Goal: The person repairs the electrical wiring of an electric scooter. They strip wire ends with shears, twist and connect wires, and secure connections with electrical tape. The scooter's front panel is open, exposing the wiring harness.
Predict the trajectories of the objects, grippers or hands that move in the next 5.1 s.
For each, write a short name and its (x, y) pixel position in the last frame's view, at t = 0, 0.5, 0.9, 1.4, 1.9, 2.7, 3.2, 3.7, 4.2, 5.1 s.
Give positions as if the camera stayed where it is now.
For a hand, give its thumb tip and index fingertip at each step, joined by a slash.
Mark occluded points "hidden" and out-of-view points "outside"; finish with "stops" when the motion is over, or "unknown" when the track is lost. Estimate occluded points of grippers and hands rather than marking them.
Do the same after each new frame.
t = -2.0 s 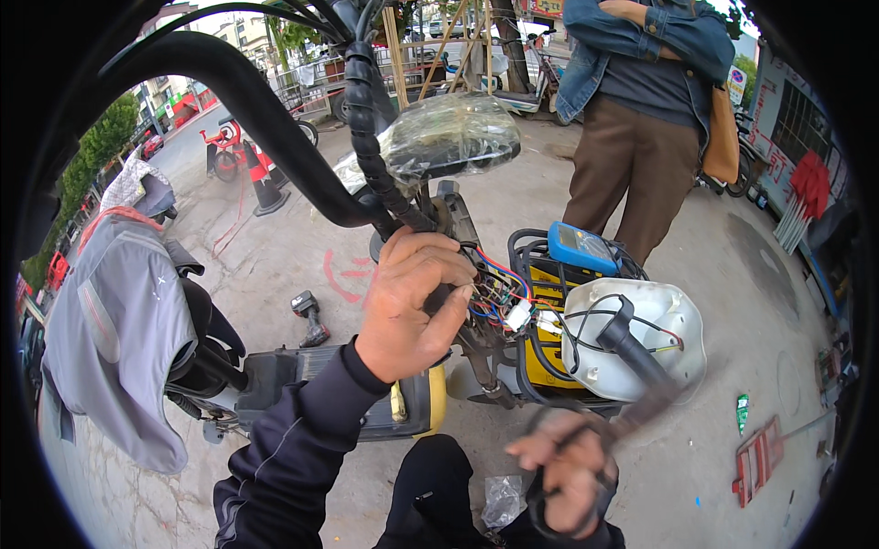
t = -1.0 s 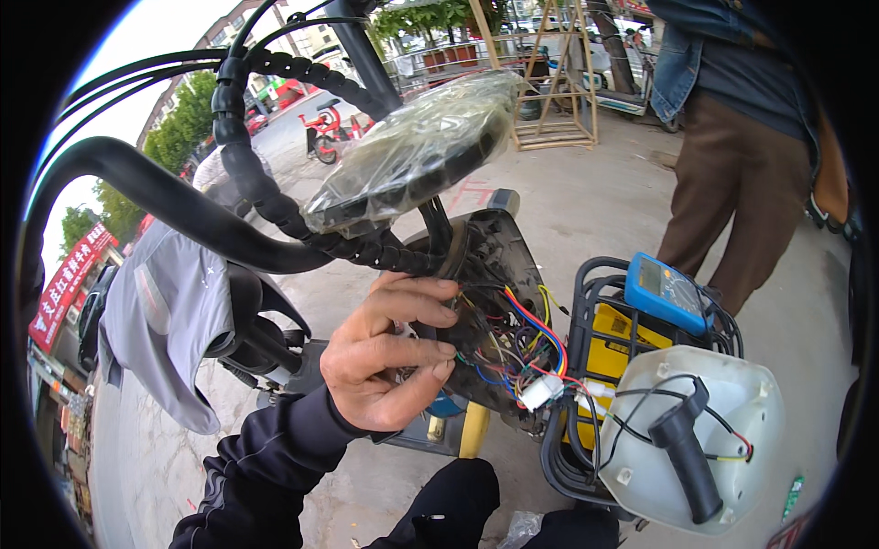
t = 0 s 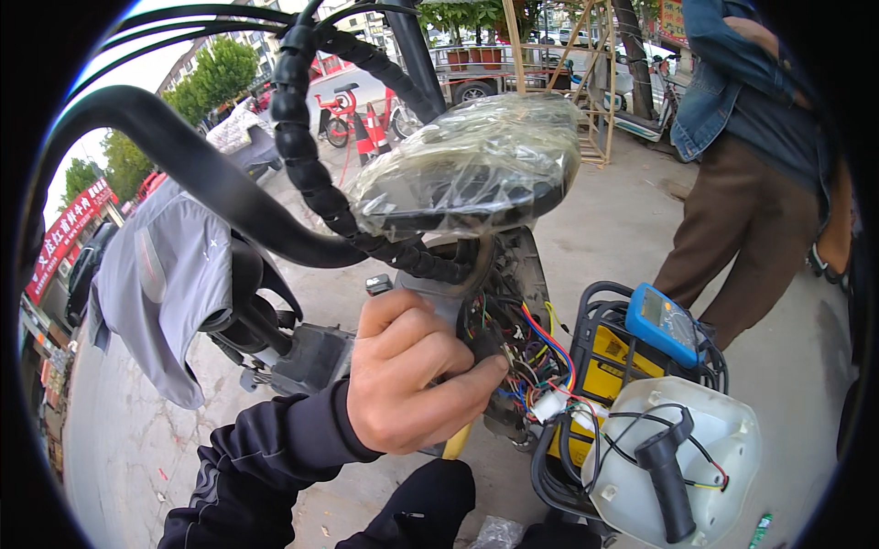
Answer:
multicolored wire bundle: (530, 360) (530, 360) (518, 362) (558, 329) (556, 327) (558, 328) (566, 333) (566, 337) (559, 335) (555, 369)
left hand: (469, 387)/(495, 365) (452, 433)/(457, 412) (483, 414)/(505, 367) (542, 361)/(553, 310) (532, 353)/(553, 310) (547, 354)/(564, 333) (554, 364)/(569, 339) (565, 406)/(572, 340) (567, 411)/(581, 338) (548, 339)/(542, 329)
right hand: outside (560, 435)/(584, 405) (536, 346)/(539, 337) (578, 308)/(581, 325) (578, 313)/(578, 322) (574, 324)/(575, 330) (586, 330)/(589, 334) (589, 331)/(588, 328) (586, 331)/(584, 329) (583, 334)/(578, 335)

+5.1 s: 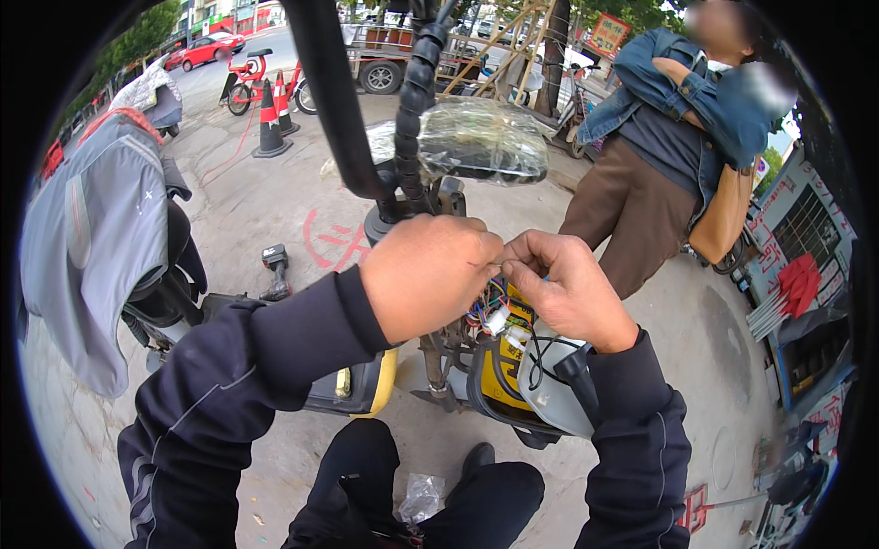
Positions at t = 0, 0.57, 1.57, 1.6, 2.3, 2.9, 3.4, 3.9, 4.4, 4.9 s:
multicolored wire bundle: (490, 295) (487, 295) (483, 295) stops
left hand: (486, 271)/(481, 264) (472, 272)/(476, 265) (469, 271)/(469, 265) (470, 271)/(470, 265) (471, 267)/(470, 260) (441, 271)/(472, 237) (455, 321)/(456, 301) (458, 307)/(465, 298) (476, 331)/(467, 306) (484, 326)/(475, 311)
right hand: (511, 268)/(505, 270) (515, 272)/(510, 270) (521, 306)/(521, 303) (522, 305)/(521, 303) (521, 297)/(513, 297) (519, 303)/(516, 303) (514, 307)/(512, 311) (517, 301)/(515, 305) (525, 302)/(518, 312) (520, 307)/(523, 314)

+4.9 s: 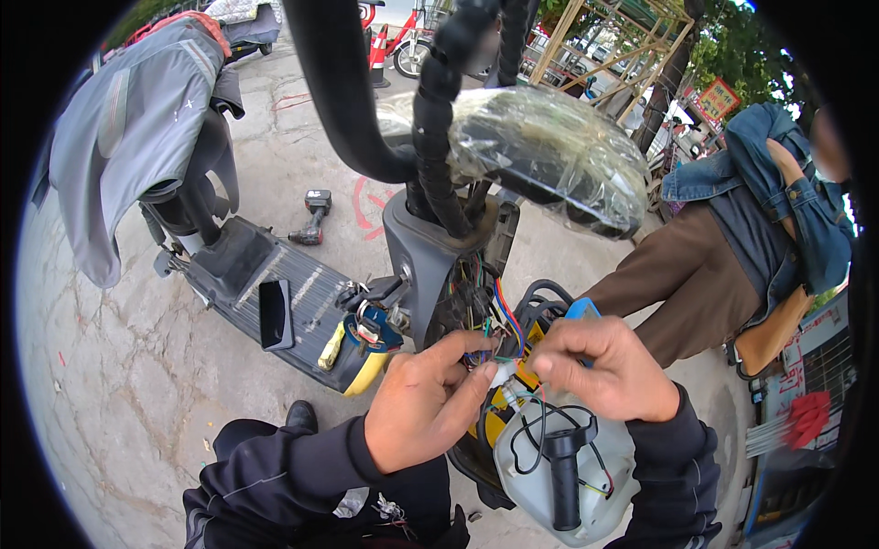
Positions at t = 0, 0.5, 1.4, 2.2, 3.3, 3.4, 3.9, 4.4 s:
left hand: (488, 371)/(486, 349) (481, 373)/(485, 340) (496, 296)/(503, 316) (502, 308)/(508, 318) (503, 301)/(505, 312) (502, 297)/(503, 307) (510, 296)/(502, 299) (509, 320)/(493, 301)
right hand: (536, 369)/(536, 375) (504, 340)/(499, 338) (513, 338)/(508, 332) (548, 345)/(543, 334) (518, 319)/(525, 314) (518, 316)/(523, 310) (521, 308)/(526, 305) (527, 307)/(531, 304)

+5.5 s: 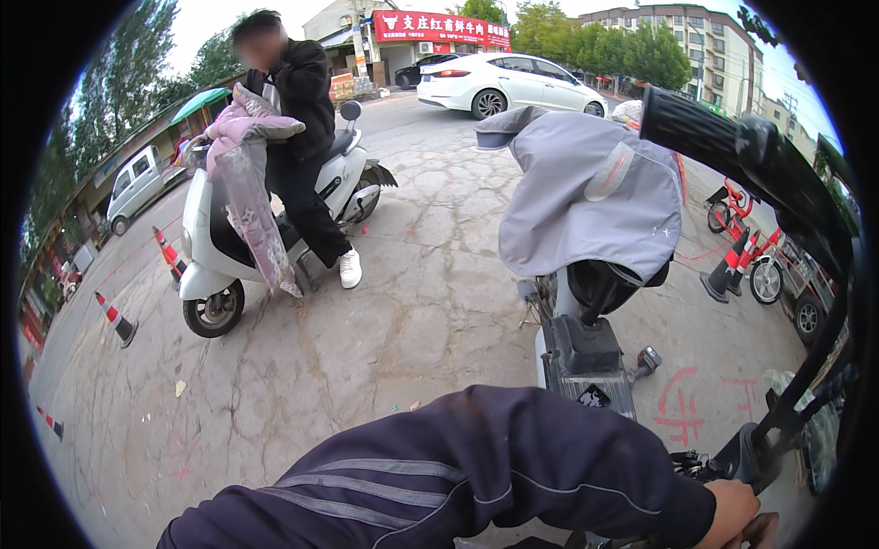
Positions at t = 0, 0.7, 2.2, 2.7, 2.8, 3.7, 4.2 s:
left hand: (718, 543)/(724, 530) (706, 538)/(709, 522) (711, 538)/(730, 504) (720, 532)/(738, 516) (722, 530)/(738, 515) (724, 528)/(737, 515) (722, 527)/(744, 500)

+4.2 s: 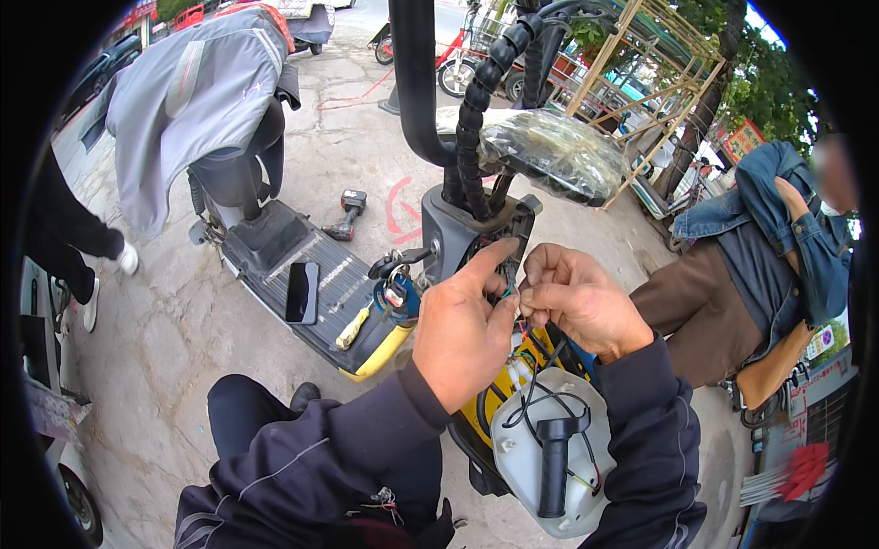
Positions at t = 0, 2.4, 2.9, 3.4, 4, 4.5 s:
left hand: (508, 300)/(513, 260) (565, 292)/(541, 252) (565, 304)/(538, 262) (550, 300)/(529, 254) (495, 311)/(495, 243) (498, 308)/(498, 249)

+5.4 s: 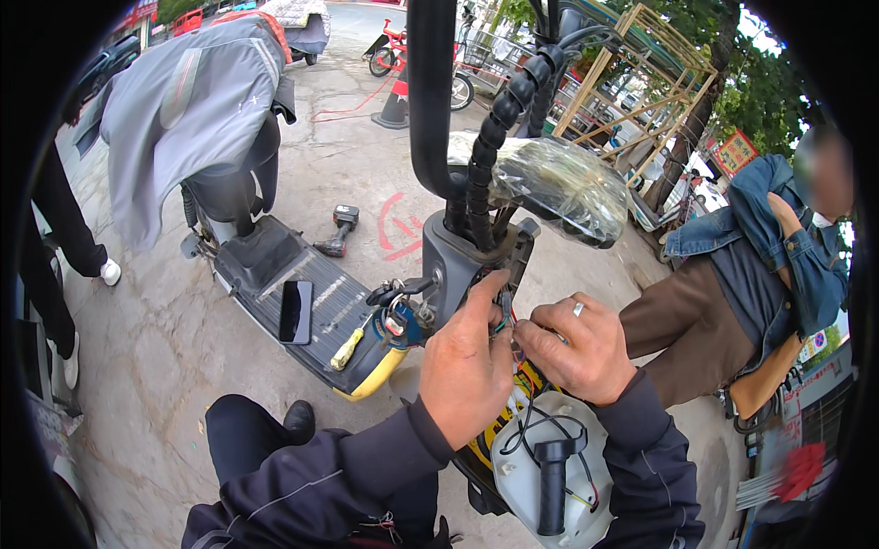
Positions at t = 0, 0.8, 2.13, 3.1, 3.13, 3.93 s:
right hand: (534, 347)/(525, 325) (528, 328)/(519, 337) (541, 347)/(527, 325) (547, 345)/(531, 320) (548, 349)/(530, 324) (537, 335)/(537, 319)

